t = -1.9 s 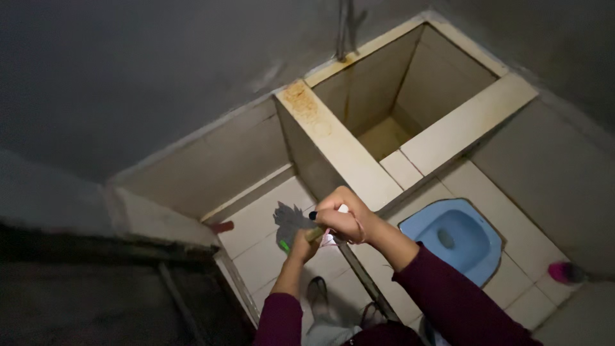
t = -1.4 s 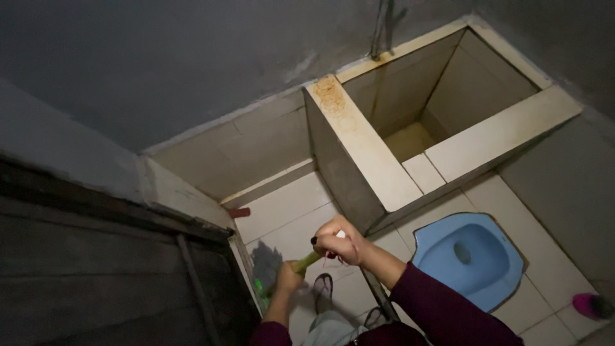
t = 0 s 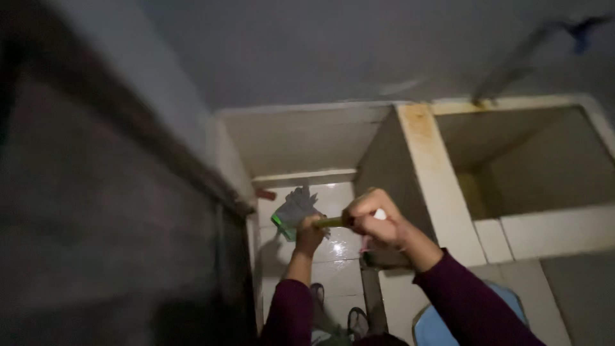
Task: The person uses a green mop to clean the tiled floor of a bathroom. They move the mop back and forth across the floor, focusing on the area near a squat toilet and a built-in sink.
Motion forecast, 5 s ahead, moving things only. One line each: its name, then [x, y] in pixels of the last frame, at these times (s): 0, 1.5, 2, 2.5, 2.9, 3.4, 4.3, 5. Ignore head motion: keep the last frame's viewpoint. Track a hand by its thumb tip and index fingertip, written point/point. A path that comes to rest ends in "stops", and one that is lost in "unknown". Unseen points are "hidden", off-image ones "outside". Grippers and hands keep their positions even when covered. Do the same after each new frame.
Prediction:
green-handled mop with grey head: [306, 217] [295, 219] [316, 253] [317, 283] [312, 226] [311, 227] [326, 269] [321, 222]
left hand: [323, 218]/[324, 225] [313, 219]/[309, 217] [326, 243]/[318, 245] [323, 267]/[319, 275] [334, 219]/[333, 221] [330, 225]/[327, 227] [327, 259]/[324, 266] [342, 224]/[338, 227]
right hand: [359, 224]/[374, 224] [325, 246]/[343, 244] [350, 203]/[360, 222] [344, 241]/[355, 257] [349, 227]/[362, 231] [352, 221]/[371, 222] [357, 238]/[372, 246] [366, 228]/[382, 230]

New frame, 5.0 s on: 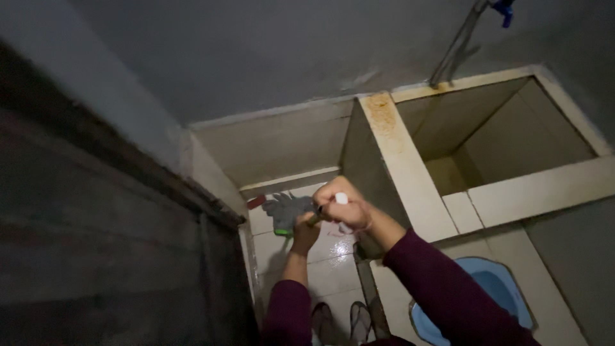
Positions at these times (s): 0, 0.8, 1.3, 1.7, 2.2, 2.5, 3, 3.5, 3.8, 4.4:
green-handled mop with grey head: [297, 214] [306, 275] [300, 214] [293, 220] [306, 273] [310, 270] [319, 202] [317, 229] [325, 261] [329, 252]
left hand: [322, 217]/[319, 220] [314, 268]/[312, 274] [320, 212]/[317, 220] [316, 218]/[314, 220] [315, 266]/[313, 271] [316, 264]/[313, 269] [345, 217]/[339, 222] [339, 227]/[336, 230] [332, 256]/[328, 262] [335, 245]/[329, 251]
right hand: [328, 209]/[343, 209] [325, 227]/[337, 233] [330, 216]/[346, 216] [331, 205]/[345, 210] [328, 228]/[342, 231] [327, 228]/[342, 230] [346, 226]/[361, 225] [363, 209]/[381, 211] [359, 224]/[376, 226] [368, 225]/[384, 233]

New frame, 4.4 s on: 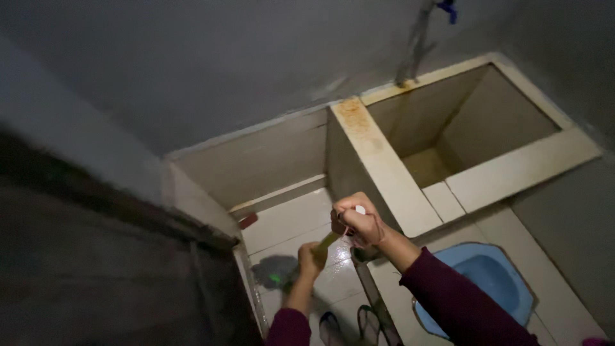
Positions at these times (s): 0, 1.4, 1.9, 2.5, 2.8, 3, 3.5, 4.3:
green-handled mop with grey head: [316, 250] [316, 264] [315, 218] [309, 210] [308, 238] [297, 262] [288, 249] [271, 240]
left hand: [325, 243]/[321, 250] [324, 261]/[321, 266] [338, 215]/[333, 220] [337, 209]/[336, 213] [321, 232]/[318, 237] [311, 259]/[309, 263] [299, 242]/[298, 250] [290, 229]/[288, 236]
right hand: [342, 217]/[358, 222] [345, 220]/[358, 226] [359, 196]/[372, 203] [350, 181]/[364, 183] [326, 193]/[340, 198] [307, 210]/[319, 216] [295, 211]/[310, 210] [269, 203]/[284, 196]

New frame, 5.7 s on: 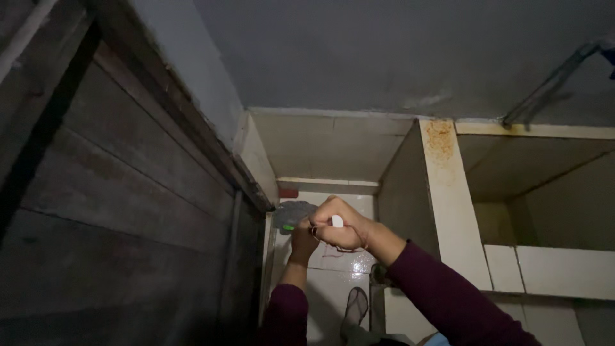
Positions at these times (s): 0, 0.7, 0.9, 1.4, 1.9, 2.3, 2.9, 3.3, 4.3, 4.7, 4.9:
green-handled mop with grey head: [301, 217] [309, 287] [305, 314] [301, 247] [293, 225] [305, 274] [306, 276] [296, 215] [296, 311] [298, 248] [300, 216]
left hand: [322, 224]/[318, 222] [322, 279]/[320, 287] [318, 301]/[315, 311] [323, 235]/[327, 231] [322, 224]/[323, 225] [320, 263]/[320, 268] [320, 263]/[318, 265] [324, 214]/[321, 218] [311, 293]/[309, 302] [324, 240]/[329, 236] [330, 223]/[326, 223]
right hand: [321, 231]/[338, 231] [319, 245]/[329, 257] [311, 270]/[320, 283] [323, 227]/[340, 226] [315, 215]/[334, 212] [308, 248]/[328, 245] [313, 249]/[330, 251] [311, 222]/[326, 220] [297, 264]/[310, 276] [316, 238]/[335, 235] [319, 232]/[332, 230]

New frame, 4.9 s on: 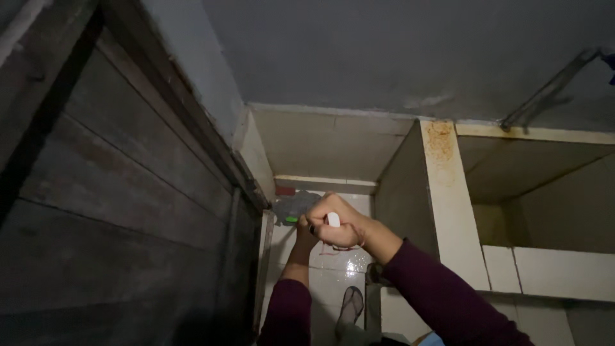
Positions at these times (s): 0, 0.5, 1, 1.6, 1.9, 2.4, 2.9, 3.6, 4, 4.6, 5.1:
green-handled mop with grey head: [301, 210] [293, 262] [297, 317] [295, 237] [299, 227] [307, 302] [313, 296] [304, 220] [303, 284] [304, 308] [295, 230]
left hand: [329, 218]/[325, 218] [319, 249]/[316, 249] [308, 299]/[306, 306] [325, 233]/[322, 235] [323, 229]/[322, 230] [321, 287]/[317, 289] [323, 279]/[319, 287] [325, 218]/[323, 219] [315, 271]/[313, 275] [313, 291]/[312, 297] [322, 229]/[319, 227]
right hand: [323, 226]/[336, 224] [313, 245]/[332, 243] [303, 289]/[321, 290] [321, 250]/[334, 245] [324, 240]/[339, 231] [317, 289]/[336, 286] [334, 277]/[349, 275] [326, 196]/[339, 210] [315, 236]/[326, 252] [311, 281]/[330, 283] [315, 244]/[329, 242]

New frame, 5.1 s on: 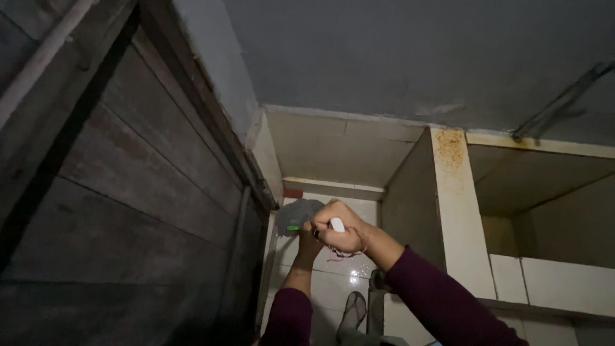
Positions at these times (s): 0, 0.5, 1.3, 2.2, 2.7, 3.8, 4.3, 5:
green-handled mop with grey head: [305, 220] [311, 259] [316, 271] [321, 248] [303, 320] [309, 259] [298, 324] [305, 227]
left hand: [330, 224]/[327, 222] [323, 252]/[319, 255] [327, 263]/[324, 270] [330, 243]/[326, 246] [311, 304]/[310, 312] [321, 252]/[320, 254] [308, 306]/[306, 314] [330, 225]/[329, 227]
right hand: [324, 230]/[337, 229] [325, 233]/[341, 234] [338, 237]/[354, 240] [343, 205]/[344, 218] [300, 270]/[324, 279] [309, 227]/[332, 238] [300, 279]/[316, 288] [319, 234]/[340, 228]

